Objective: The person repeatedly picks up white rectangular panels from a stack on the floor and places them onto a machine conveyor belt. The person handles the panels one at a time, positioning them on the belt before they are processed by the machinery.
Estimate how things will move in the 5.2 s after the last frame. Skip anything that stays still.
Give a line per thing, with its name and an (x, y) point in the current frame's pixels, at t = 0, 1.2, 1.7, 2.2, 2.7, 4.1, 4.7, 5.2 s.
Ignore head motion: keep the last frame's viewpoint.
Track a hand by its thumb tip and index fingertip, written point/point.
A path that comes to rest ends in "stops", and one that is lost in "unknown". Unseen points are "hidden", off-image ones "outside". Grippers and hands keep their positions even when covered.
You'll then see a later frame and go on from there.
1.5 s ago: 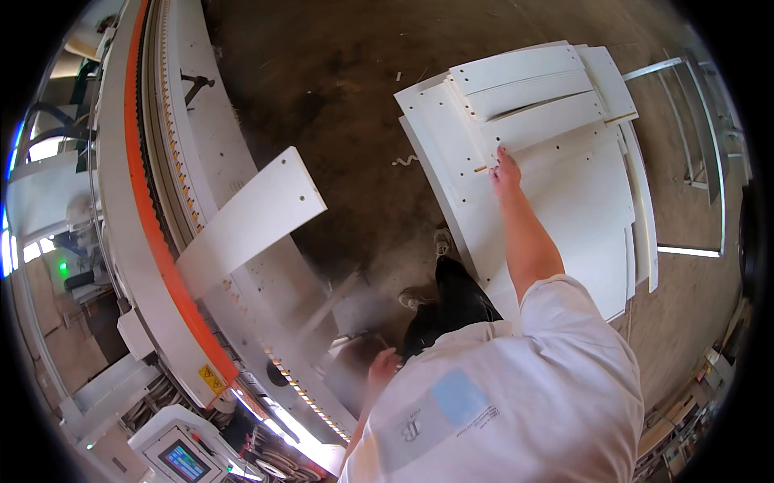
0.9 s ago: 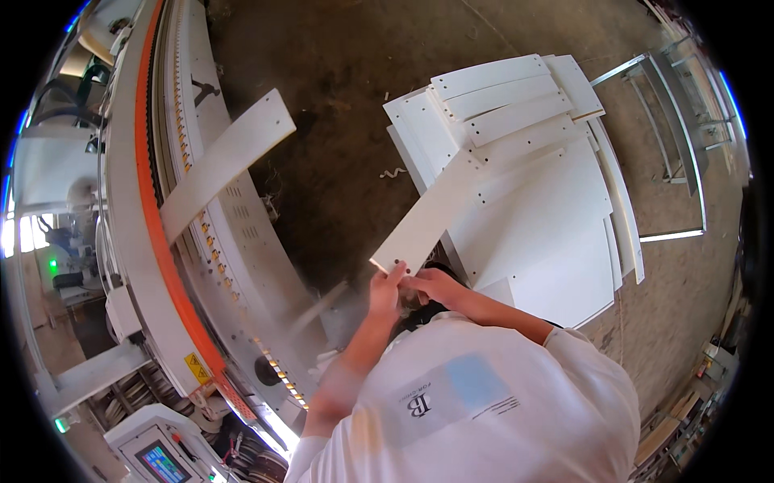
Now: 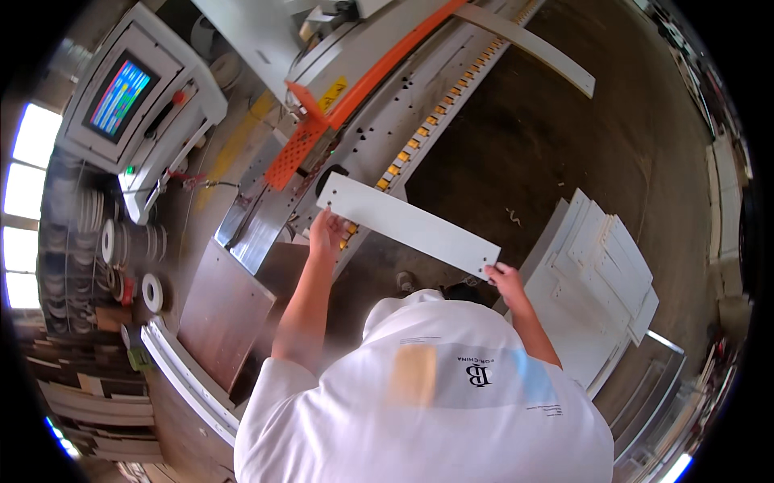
narrow white drilled panel: (411, 225) (395, 169) (535, 25) stops
air blow gun with hose: (179, 182) (179, 182) (179, 182) (176, 186) (170, 179) (427, 242) (428, 289) (285, 196)
left hand: (328, 208)/(337, 206) (358, 157)/(337, 151) (279, 165)/(280, 161) (199, 179)/(196, 185) (183, 183)/(181, 187) (404, 248)/(410, 234) (413, 284)/(420, 275) (278, 204)/(277, 197)
right hand: (487, 268)/(485, 267) (496, 301)/(499, 297) (504, 306)/(506, 303) (508, 299)/(511, 295) (506, 313)/(509, 309) (484, 309)/(489, 307) (529, 340)/(520, 337) (498, 301)/(494, 304)

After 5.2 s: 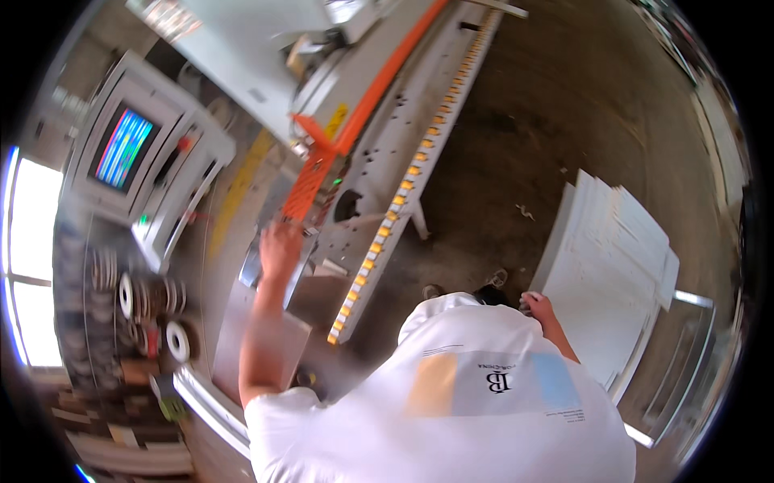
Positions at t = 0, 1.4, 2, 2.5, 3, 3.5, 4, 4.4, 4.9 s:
air blow gun with hose: (307, 228) hidden hidden hidden hidden hidden (208, 226) stops
narrow white drilled panel: (639, 255) (639, 255) (639, 255) (640, 249) (618, 207) (536, 216) (440, 207) (386, 215) (400, 193)
left hand: (299, 238)/(298, 232) (393, 206)/(391, 201) (497, 262)/(493, 257) (498, 265)/(494, 262) (559, 230)/(554, 230) (472, 214)/(476, 211) (356, 209)/(364, 205) (355, 214)/(331, 215) (367, 189)/(343, 189)
right hand: (527, 294)/(524, 298) (538, 287)/(534, 292) (595, 257)/(603, 255) (610, 254)/(610, 241) (570, 234)/(574, 212) (581, 241)/(593, 238) (522, 240)/(519, 239) (465, 260)/(458, 256) (472, 227)/(466, 226)

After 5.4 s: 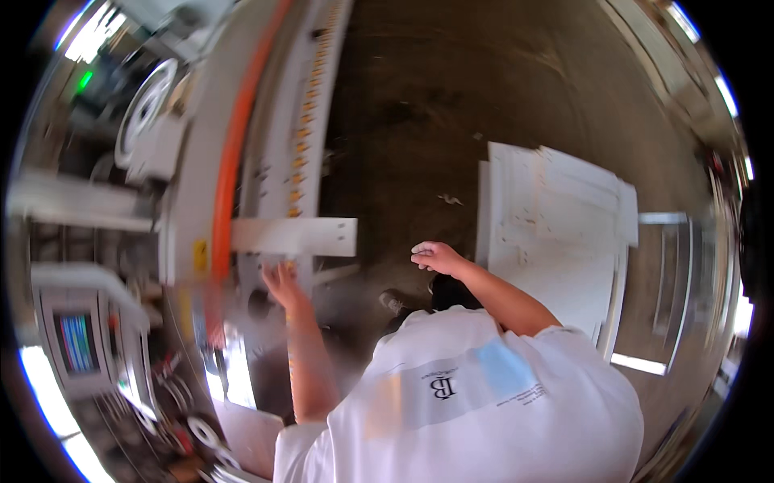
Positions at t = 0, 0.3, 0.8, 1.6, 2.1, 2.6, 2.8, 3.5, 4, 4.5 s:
narrow white panel with label: (579, 191) (579, 191) (579, 191) (567, 214) (549, 231) (406, 382) (365, 419) outside outside outside
left hand: (287, 263)/(276, 261) (400, 303)/(403, 298) (357, 295)/(359, 296) (411, 307)/(409, 302) (398, 326)/(398, 319) (378, 393)/(363, 380) (370, 413)/(350, 406) (306, 476)/outside outside (266, 445)/(262, 442)
right hand: (417, 256)/(417, 252) (496, 239)/(492, 240) (540, 204)/(537, 209) (545, 230)/(538, 232) (520, 271)/(525, 270) (501, 299)/(489, 296) (443, 328)/(431, 328) (373, 346)/(358, 342) (420, 314)/(410, 302) (457, 318)/(457, 302)

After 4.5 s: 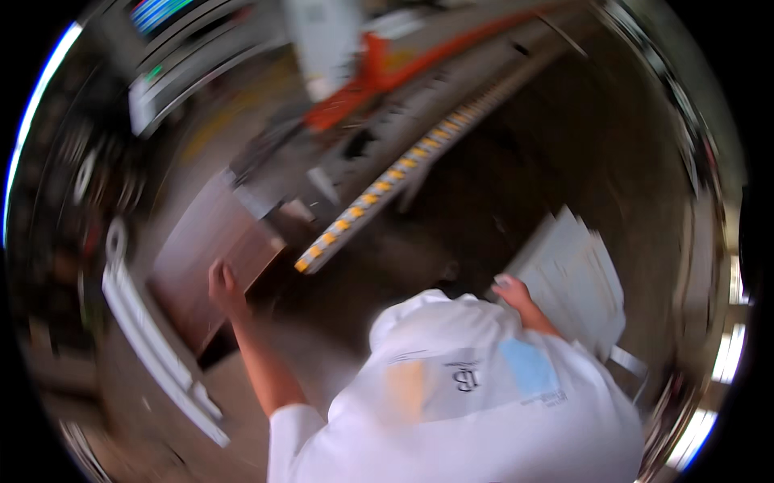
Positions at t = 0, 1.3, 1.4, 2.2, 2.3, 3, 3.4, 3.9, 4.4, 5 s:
narrow white drilled panel: hidden (607, 268) (606, 269) (588, 273) (589, 274) (551, 287) (550, 281) (539, 249) (489, 205) (452, 190)
white grooved panel: (602, 277) (602, 277) (602, 277) (589, 278) (591, 277) (546, 285) (543, 277) (529, 247) (491, 201) (441, 188)
left hand: (224, 267)/(223, 260) (490, 265)/(485, 262) (491, 264)/(487, 261) (498, 257)/(496, 255) (499, 257)/(496, 255) (494, 255)/(491, 254) (493, 254)/(489, 252) (537, 245)/(531, 241) (481, 217)/(479, 218) (422, 201)/(424, 200)
right hand: (494, 289)/(499, 278) (588, 271)/(599, 253) (588, 273)/(598, 254) (557, 275)/(570, 257) (563, 274)/(578, 262) (564, 324)/(558, 340) (559, 333)/(540, 336) (559, 308)/(540, 307) (540, 261)/(521, 267) (529, 234)/(516, 244)

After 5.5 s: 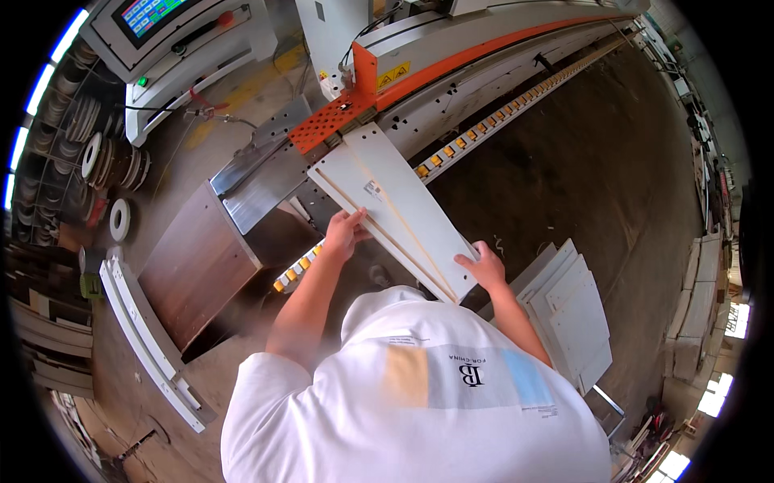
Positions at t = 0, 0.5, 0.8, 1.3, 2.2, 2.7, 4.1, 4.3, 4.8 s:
narrow white drilled panel: (414, 208) (389, 208) (427, 222) (458, 222) (442, 219) (374, 211) (377, 203) (387, 196) (418, 174)
white grooved panel: (387, 223) (347, 228) (334, 217) (348, 189) (466, 116) stops
left hand: (362, 208)/(367, 210) (332, 196)/(335, 204) (328, 189)/(321, 191) (334, 188)/(312, 178) (365, 152)/(354, 146) (351, 191)/(324, 179) (348, 177)/(324, 168) (357, 168)/(333, 158) (390, 142)/(366, 133)
right hand: (461, 256)/(473, 252) (450, 244)/(464, 257) (486, 256)/(487, 272) (510, 278)/(506, 297) (502, 268)/(501, 283) (427, 236)/(428, 246) (472, 284)/(470, 288) (476, 284)/(475, 288) (485, 291)/(483, 294)

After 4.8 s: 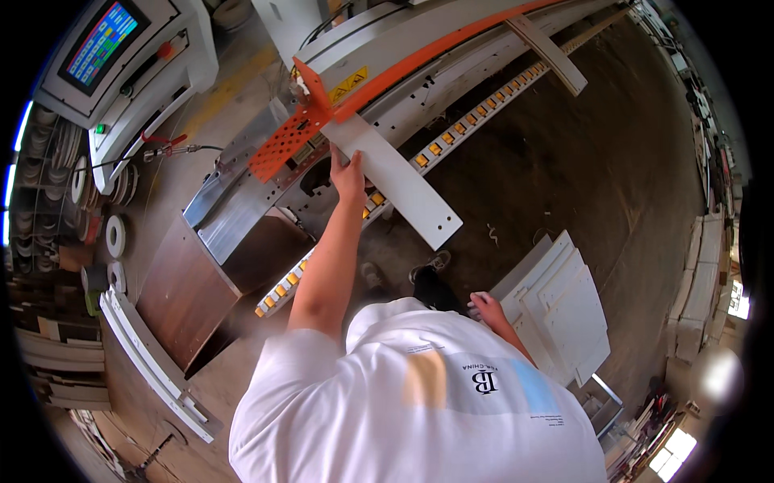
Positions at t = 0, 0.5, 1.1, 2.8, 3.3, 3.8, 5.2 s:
narrow white drilled panel: (395, 179) (568, 55) stops
wide white drilled panel: (572, 304) (572, 304) (572, 304) (461, 283) (369, 227) (285, 232) (376, 166)
left hand: (359, 153)/(334, 143) (392, 158)/(389, 151) (384, 298)/(379, 302) (424, 317)/(432, 308) (293, 304)/(292, 296) (291, 320)/(277, 296) (383, 246)/(391, 225)
right hand: (472, 296)/(471, 297) (468, 342)/(463, 345) (507, 325)/(499, 327) (502, 353)/(497, 342) (448, 284)/(443, 277) (369, 270)/(366, 266) (450, 359)/(445, 360)

